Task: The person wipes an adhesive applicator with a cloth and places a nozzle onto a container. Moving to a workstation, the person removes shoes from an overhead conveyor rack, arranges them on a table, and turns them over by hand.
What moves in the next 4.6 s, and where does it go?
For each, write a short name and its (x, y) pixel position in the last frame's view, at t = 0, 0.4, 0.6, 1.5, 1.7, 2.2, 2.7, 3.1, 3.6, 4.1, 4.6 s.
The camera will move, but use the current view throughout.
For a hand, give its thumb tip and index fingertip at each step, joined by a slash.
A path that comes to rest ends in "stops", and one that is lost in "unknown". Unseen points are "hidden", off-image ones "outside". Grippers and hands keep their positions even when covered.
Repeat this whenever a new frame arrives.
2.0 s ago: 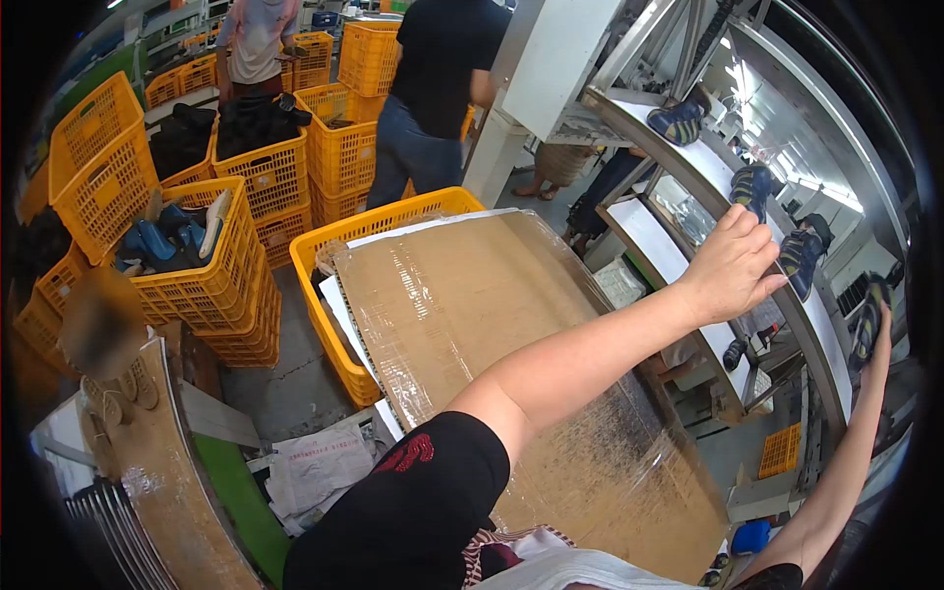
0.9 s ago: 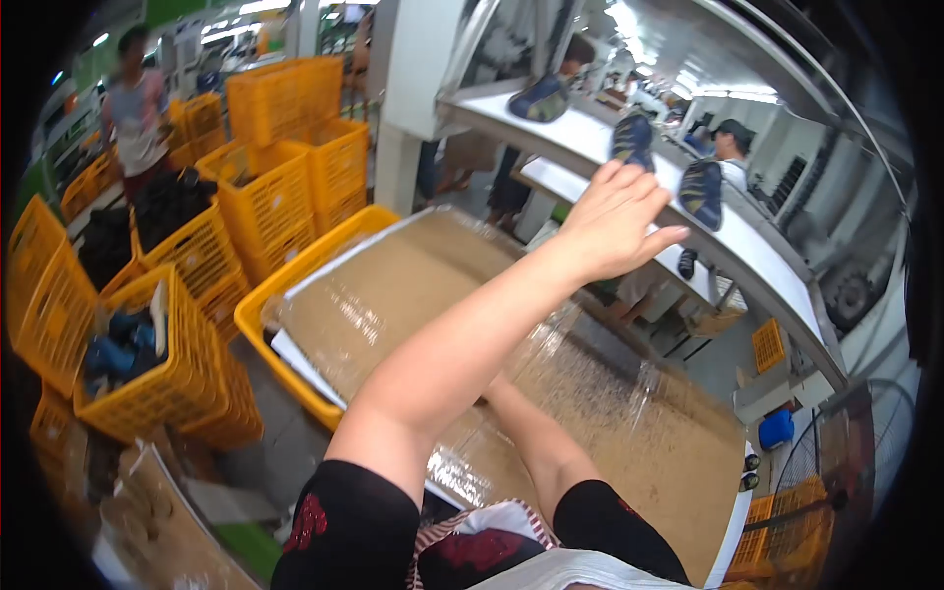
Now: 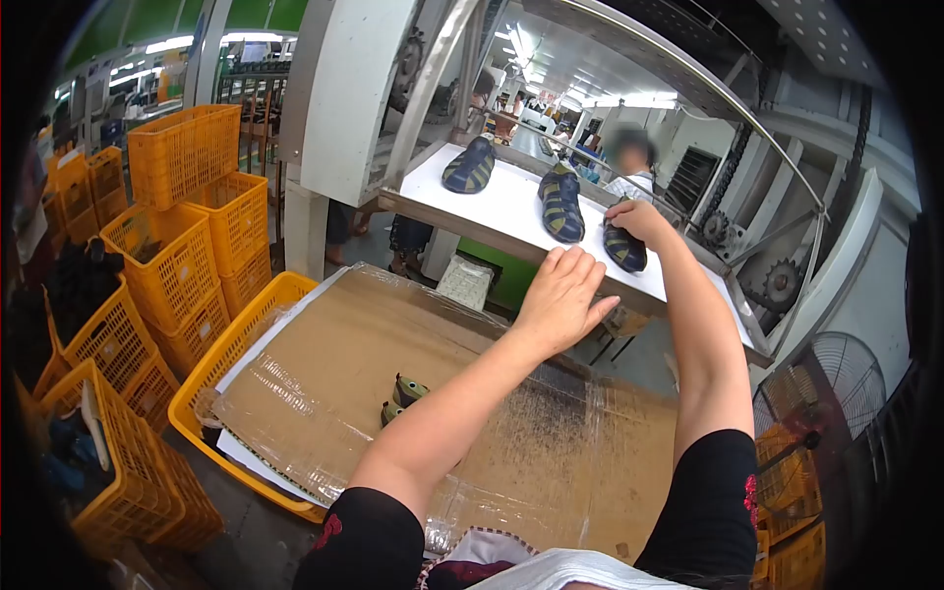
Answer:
pair of navy and green sandals: (404, 401) (404, 401) (404, 401) (404, 401) (404, 401) (404, 401) (404, 401) (404, 401) (404, 401) (404, 401) (414, 424)
navy and green sandal: (624, 243) (589, 216) (592, 229) (689, 245) (673, 401) (549, 463) (551, 464) (550, 460) (394, 421) (324, 365) (331, 373)
navy and green sandal: (561, 204) (561, 204) (535, 219) (649, 263) (633, 395) (531, 490) (529, 490) (530, 488) (384, 459) (302, 394) (304, 393)
navy and green sandal: (469, 165) (469, 165) (469, 165) (469, 165) (469, 165) (469, 165) (471, 221) (589, 220) (259, 386) (272, 404) (268, 401)
left hand: (616, 300)/(598, 270) (606, 313)/(591, 281) (604, 317)/(590, 286) (593, 330)/(583, 299) (585, 327)/(580, 299) (541, 217)/(515, 161) (467, 244)/(445, 199) (545, 240)/(556, 178) (282, 382)/(239, 370) (295, 416)/(257, 405) (293, 417)/(261, 411)
right hand: (609, 218)/(603, 216) (578, 180)/(580, 179) (550, 176)/(572, 201) (715, 217)/(675, 207) (699, 382)/(654, 357) (522, 489)/(541, 477) (521, 491)/(539, 477) (524, 488)/(540, 475) (391, 460)/(387, 434) (303, 401)/(316, 379) (414, 414)/(433, 388)

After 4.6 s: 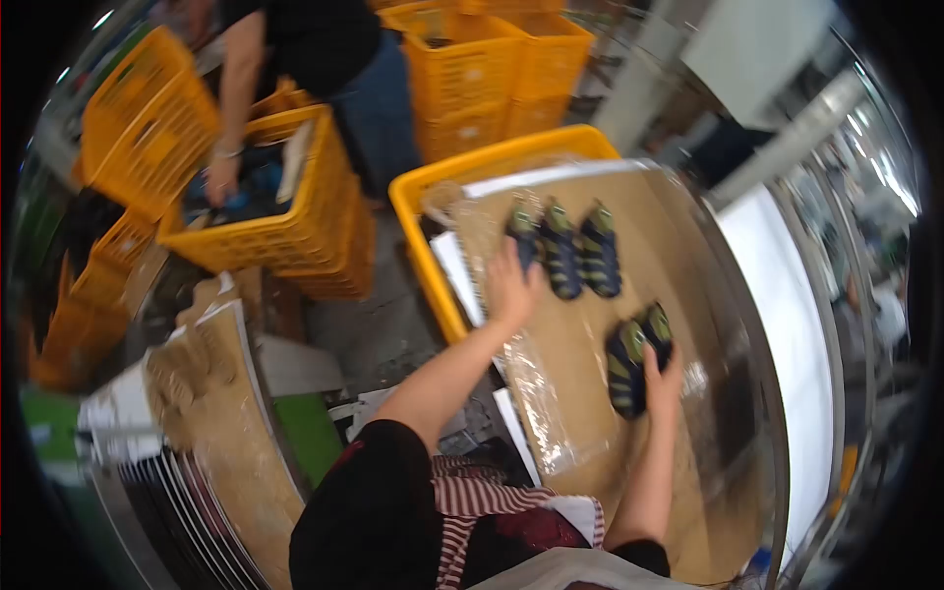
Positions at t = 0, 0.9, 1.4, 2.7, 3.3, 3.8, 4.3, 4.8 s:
pair of navy and green sandals: (637, 358) (655, 334) (629, 213) (631, 220) stops
left hand: (535, 265)/(506, 239) (533, 268)/(503, 240) (530, 266)/(499, 239) (528, 268)/(496, 242) (545, 283)/(522, 246) (596, 443)/(606, 429) (590, 438)/(599, 430) (589, 440)/(598, 434)
right hand: (644, 350)/(674, 340) (651, 331)/(656, 327) (637, 234)/(635, 219) (592, 343)/(600, 320) (572, 488)/(564, 482) (582, 507)/(575, 500) (578, 512)/(570, 507) (577, 511)/(568, 508)

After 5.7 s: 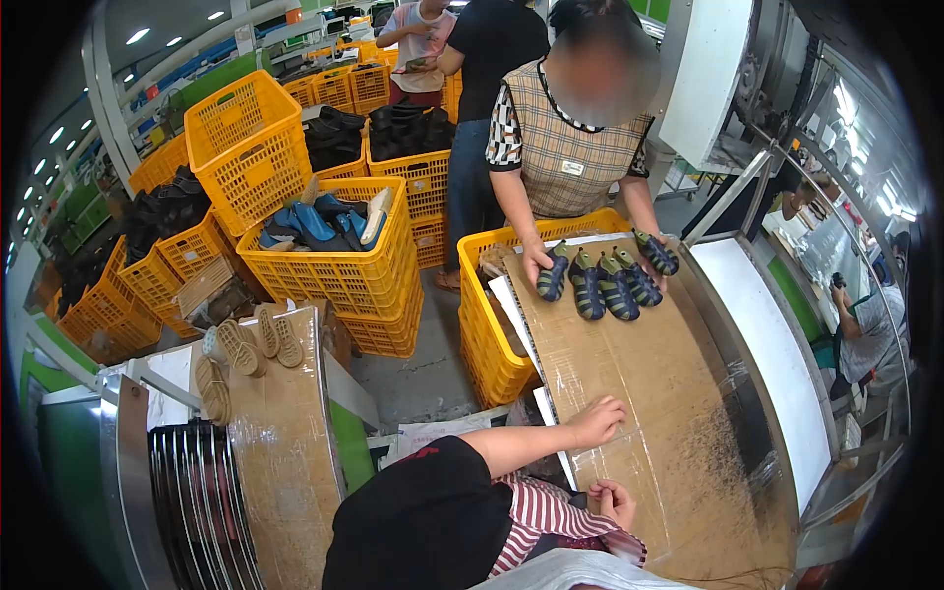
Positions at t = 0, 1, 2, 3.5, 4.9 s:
left hand: (614, 423)/(620, 420) (613, 424)/(620, 420) (613, 423)/(619, 421) (615, 429)/(626, 421) (184, 532)/(337, 561)
right hand: (605, 487)/(598, 482) (602, 487)/(594, 484) (601, 487)/(593, 483) (618, 526)/(616, 518) (573, 486)/(565, 481)

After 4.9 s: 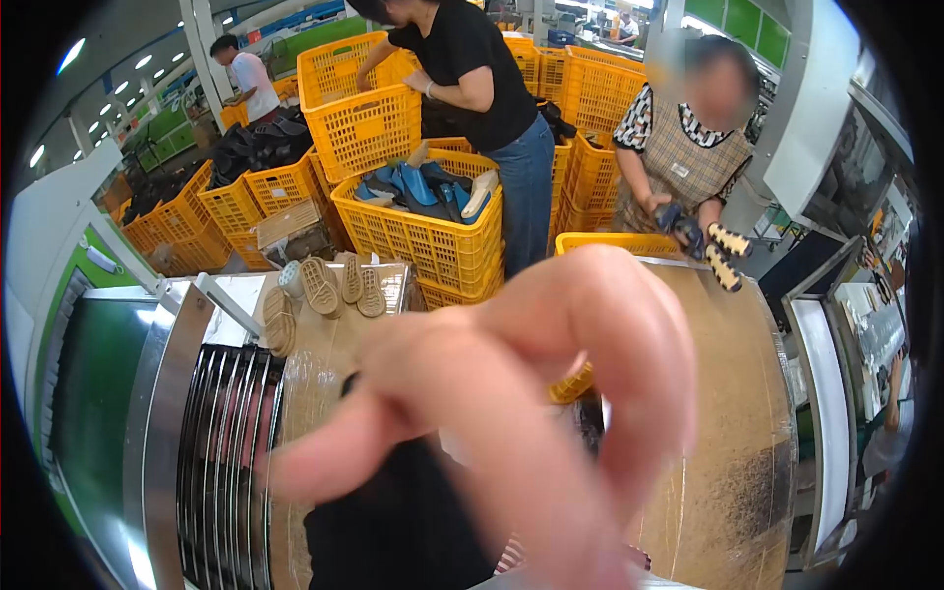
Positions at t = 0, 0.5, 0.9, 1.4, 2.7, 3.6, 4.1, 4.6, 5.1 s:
left hand: (353, 451)/(598, 465) (177, 585)/outside unknown
right hand: (613, 494)/(607, 487) (597, 479)/(589, 473) (586, 477)/(576, 474) (585, 478)/(576, 476) (625, 489)/(618, 483) (631, 498)/(627, 492) (625, 491)/(620, 485) (628, 496)/(624, 487) (821, 531)/(840, 519)

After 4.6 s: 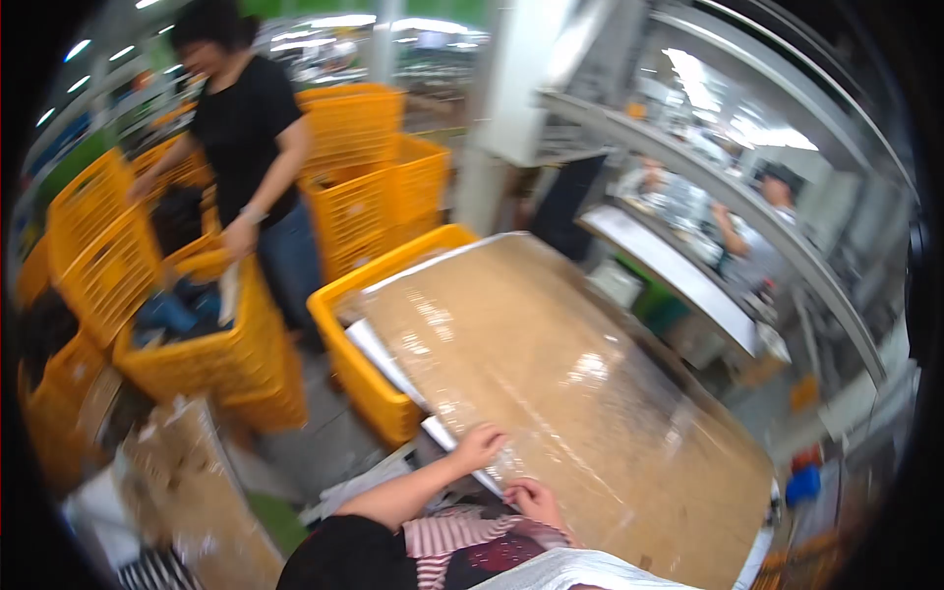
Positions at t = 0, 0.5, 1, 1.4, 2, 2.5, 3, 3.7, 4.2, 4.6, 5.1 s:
navy and green sandal: hidden (853, 298) (853, 298) (834, 288) (828, 288) (704, 310) (602, 335) (467, 340) (449, 342) (462, 349) (495, 358)
left hand: (504, 438)/(503, 436) (504, 438)/(503, 437) (700, 323)/(718, 296) (761, 283)/(744, 255) (757, 297)/(742, 268) (676, 325)/(671, 244) (576, 356)/(583, 303) (481, 364)/(454, 326) (459, 371)/(426, 339) (467, 379)/(437, 348) (449, 379)/(441, 348)
right hand: (516, 488)/(506, 483) (731, 402)/(743, 382) (809, 328)/(826, 307) (827, 286)/(841, 281) (837, 269)/(830, 281) (704, 348)/(723, 282) (629, 353)/(619, 298) (516, 349)/(492, 300) (465, 357)/(465, 333) (483, 354)/(477, 342) (482, 387)/(488, 367)

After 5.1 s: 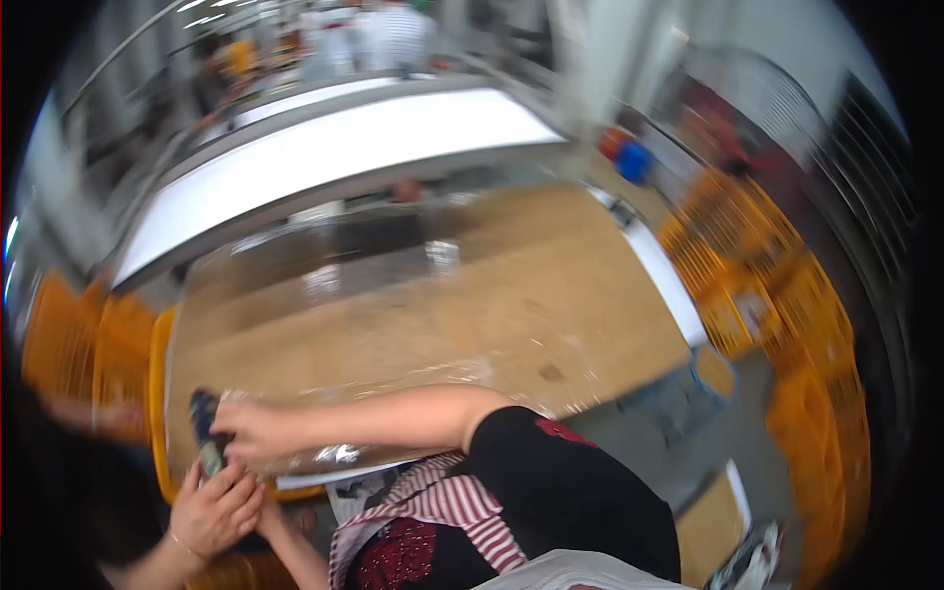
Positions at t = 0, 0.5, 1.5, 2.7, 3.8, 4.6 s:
navy and green sandal: (208, 431) (191, 387) hidden hidden hidden hidden
left hand: (226, 465)/(201, 450) (177, 421)/(195, 411) (289, 431)/(283, 423) (560, 362)/(567, 350) (248, 465)/(232, 451) (291, 484)/(283, 470)
right hand: (232, 453)/(220, 435) (413, 426)/(410, 423) (387, 455)/(384, 459) (763, 530)/(774, 519) (383, 425)/(370, 422) (336, 478)/(328, 481)

